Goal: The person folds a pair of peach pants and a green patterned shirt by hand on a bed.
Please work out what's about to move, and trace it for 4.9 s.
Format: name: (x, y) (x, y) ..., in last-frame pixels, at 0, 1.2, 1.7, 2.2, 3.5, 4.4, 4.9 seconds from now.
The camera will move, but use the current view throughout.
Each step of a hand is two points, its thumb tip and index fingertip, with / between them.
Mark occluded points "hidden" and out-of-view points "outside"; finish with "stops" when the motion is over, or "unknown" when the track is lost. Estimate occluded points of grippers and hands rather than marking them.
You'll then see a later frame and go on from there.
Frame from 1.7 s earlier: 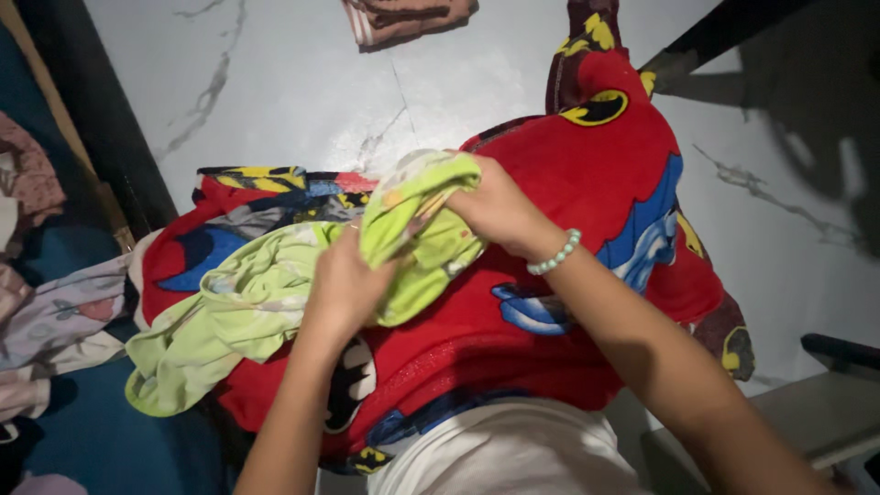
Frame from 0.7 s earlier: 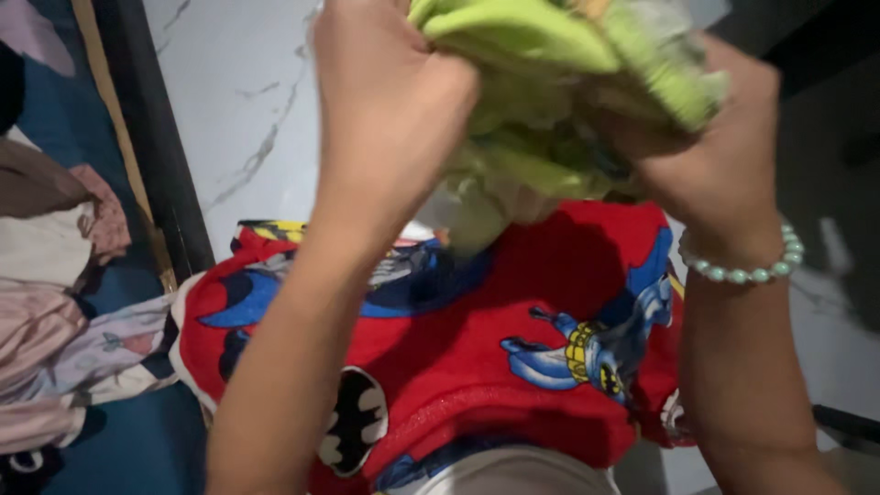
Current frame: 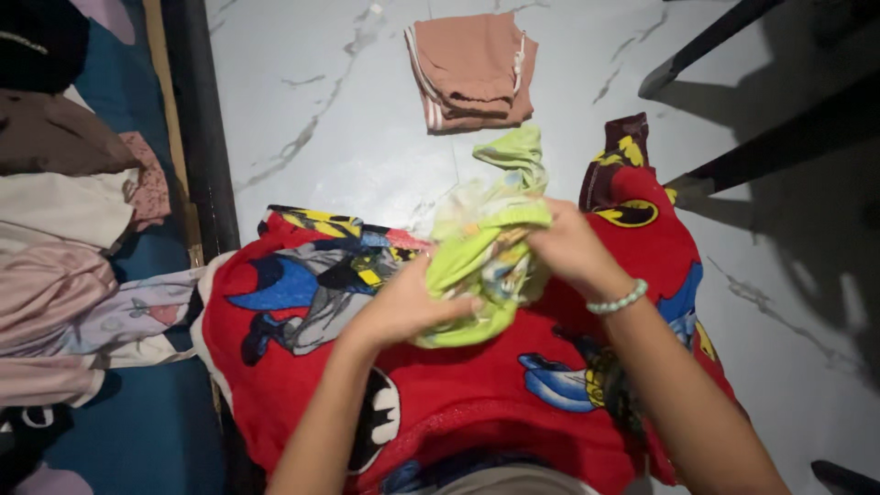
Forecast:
lime green cartoon-print pants: (484, 254) (471, 261) (471, 262) (473, 255) (453, 255) (423, 264) (432, 264)
left hand: (457, 278)/(460, 249) (445, 277)/(455, 267) (450, 262)/(456, 245) (463, 268)/(459, 242) (433, 252)/(430, 227) (379, 301)/(426, 240) (466, 311)/(471, 288)
right hand: (507, 235)/(492, 216) (487, 237)/(478, 221) (492, 233)/(489, 218) (494, 235)/(495, 213) (483, 273)/(480, 263) (475, 277)/(472, 241) (470, 280)/(470, 277)

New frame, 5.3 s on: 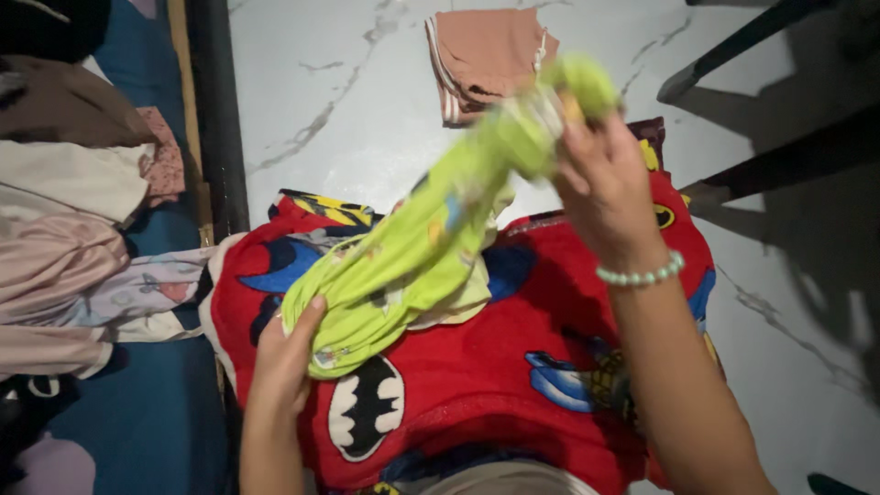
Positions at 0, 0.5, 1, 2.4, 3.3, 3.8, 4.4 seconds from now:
lime green cartoon-print pants: (419, 247) (403, 261) (385, 260) (476, 240) (474, 242) (471, 252) (493, 271)
left hand: (322, 299)/(328, 287) (419, 293)/(381, 261) (266, 220)/(281, 225) (479, 217)/(479, 203) (452, 241)/(463, 224) (459, 250)/(471, 232) (458, 248)/(478, 243)
right hand: (549, 146)/(535, 128) (404, 212)/(383, 187) (508, 264)/(519, 261) (538, 249)/(537, 215) (526, 260)/(514, 232) (521, 260)/(514, 234) (530, 270)/(504, 247)

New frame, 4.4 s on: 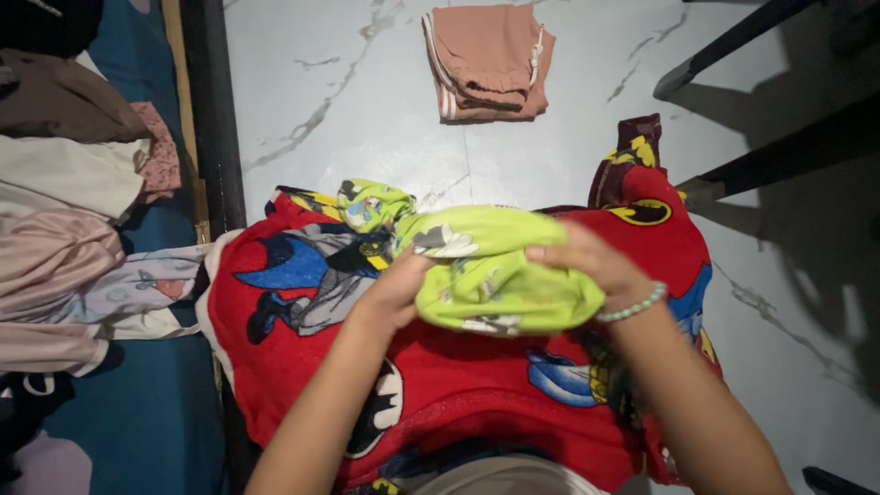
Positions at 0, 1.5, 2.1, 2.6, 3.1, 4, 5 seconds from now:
lime green cartoon-print pants: (488, 268) (442, 239) (484, 227) (474, 219) (480, 255) (512, 269) (539, 262)
left hand: (453, 246)/(474, 240) (396, 195)/(416, 190) (480, 255)/(456, 231) (469, 232)/(467, 217) (541, 319)/(541, 302) (602, 353)/(603, 335) (472, 175)/(474, 162)
right hand: (525, 267)/(499, 244) (504, 254)/(492, 241) (517, 244)/(556, 146) (499, 251)/(518, 228) (512, 243)/(502, 220) (560, 242)/(532, 236) (623, 232)/(594, 236)

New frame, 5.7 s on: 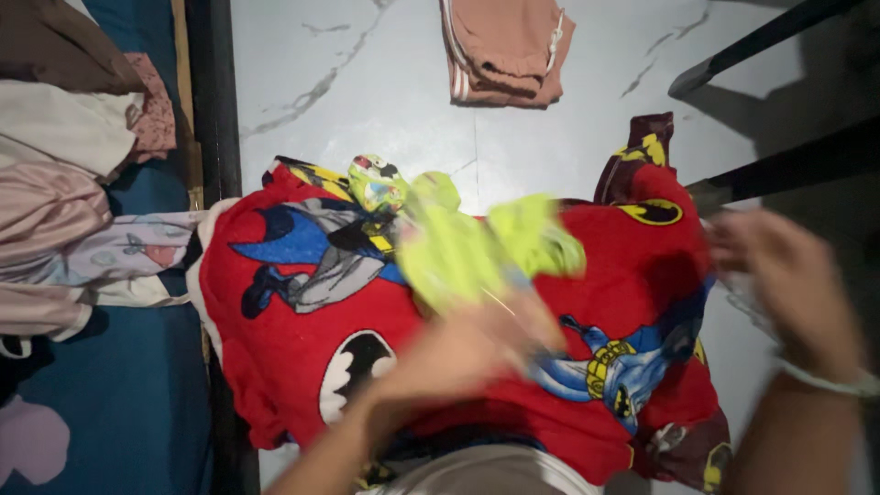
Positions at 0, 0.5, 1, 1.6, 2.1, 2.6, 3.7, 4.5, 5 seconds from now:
lime green cartoon-print pants: (461, 247) (467, 279) (486, 295) (481, 306) (501, 187) (545, 59) (527, 174) (540, 120) (561, 114)
left hand: (518, 346)/(534, 351) (536, 347)/(550, 345) (472, 298)/(470, 290) (482, 269)/(470, 273) (354, 27)/(362, 0) outside (452, 107)/(441, 96) (421, 21)/(414, 9) (452, 14)/(451, 18)
right hand: (733, 231)/(712, 238) (490, 228)/(494, 208) (520, 327)/(517, 293) (512, 348)/(500, 329) (663, 166)/(692, 168) (812, 6)/outside (712, 156)/(718, 136) (751, 128)/(759, 86) (812, 54)/(847, 30)

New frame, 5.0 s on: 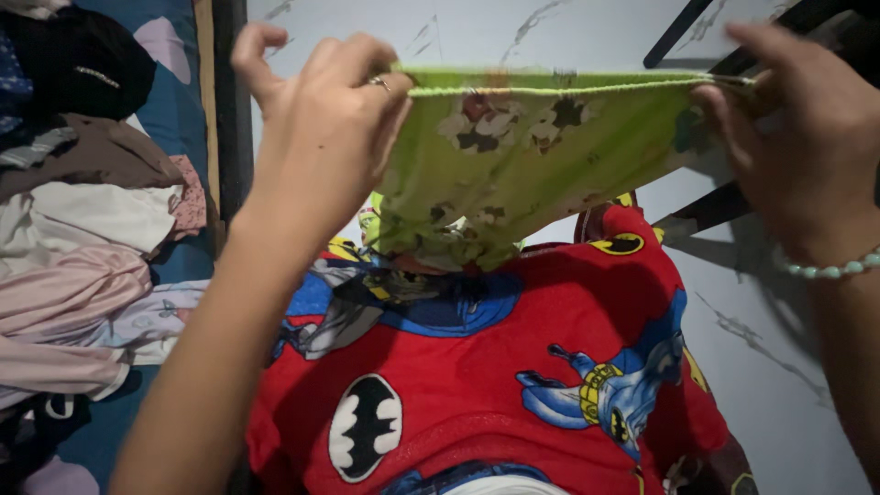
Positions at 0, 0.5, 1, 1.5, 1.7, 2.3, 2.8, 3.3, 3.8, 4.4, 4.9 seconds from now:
lime green cartoon-print pants: (502, 165) (513, 200) (498, 204) (508, 197) (492, 189) (546, 157) (527, 133) (544, 161) (566, 206) (570, 151) (494, 95)
left hand: (401, 104)/(402, 107) (423, 175)/(432, 143) (535, 232)/(514, 171) (501, 171)/(497, 82) (486, 146)/(466, 79) (518, 191)/(501, 153) (423, 134)/(413, 124) (496, 235)/(503, 251) (420, 200)/(464, 187) (329, 78)/(362, 74) (371, 79)/(349, 11)
right hand: (695, 96)/(714, 76) (643, 146)/(650, 147) (554, 172)/(527, 198) (514, 193)/(526, 84) (509, 143)/(515, 90) (576, 57)/(599, 13) outside (656, 15)/(602, 42) (732, 121)/(675, 138) (866, 246)/(839, 251) (844, 266)/(819, 271)

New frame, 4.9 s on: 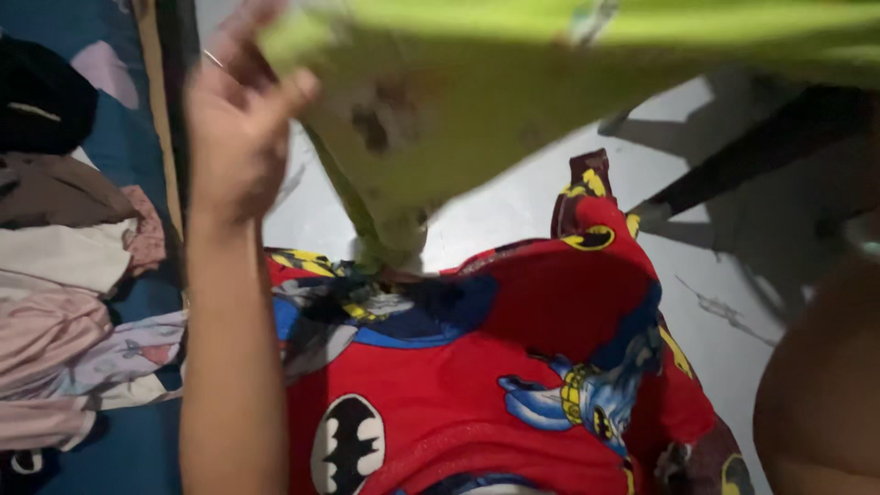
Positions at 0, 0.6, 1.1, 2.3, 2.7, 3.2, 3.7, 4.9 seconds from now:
lime green cartoon-print pants: (454, 89) (569, 308) (515, 308) (470, 276) (499, 290) (468, 317) (452, 344) (422, 339)
left hand: (315, 87)/(283, 17) (449, 365)/(448, 355) (353, 245)/(341, 238) (291, 106)/(272, 80) (414, 256)/(400, 228) (229, 277)/(249, 264) (215, 309)/(161, 296) (81, 413)/(86, 425)
right hand: (814, 231)/(791, 238) (853, 284)/(827, 289) (706, 294)/(721, 260) (471, 256)/(474, 245) (460, 333)/(461, 307) (480, 430)/(451, 419) (400, 441)/(393, 409) (376, 447)/(363, 416)

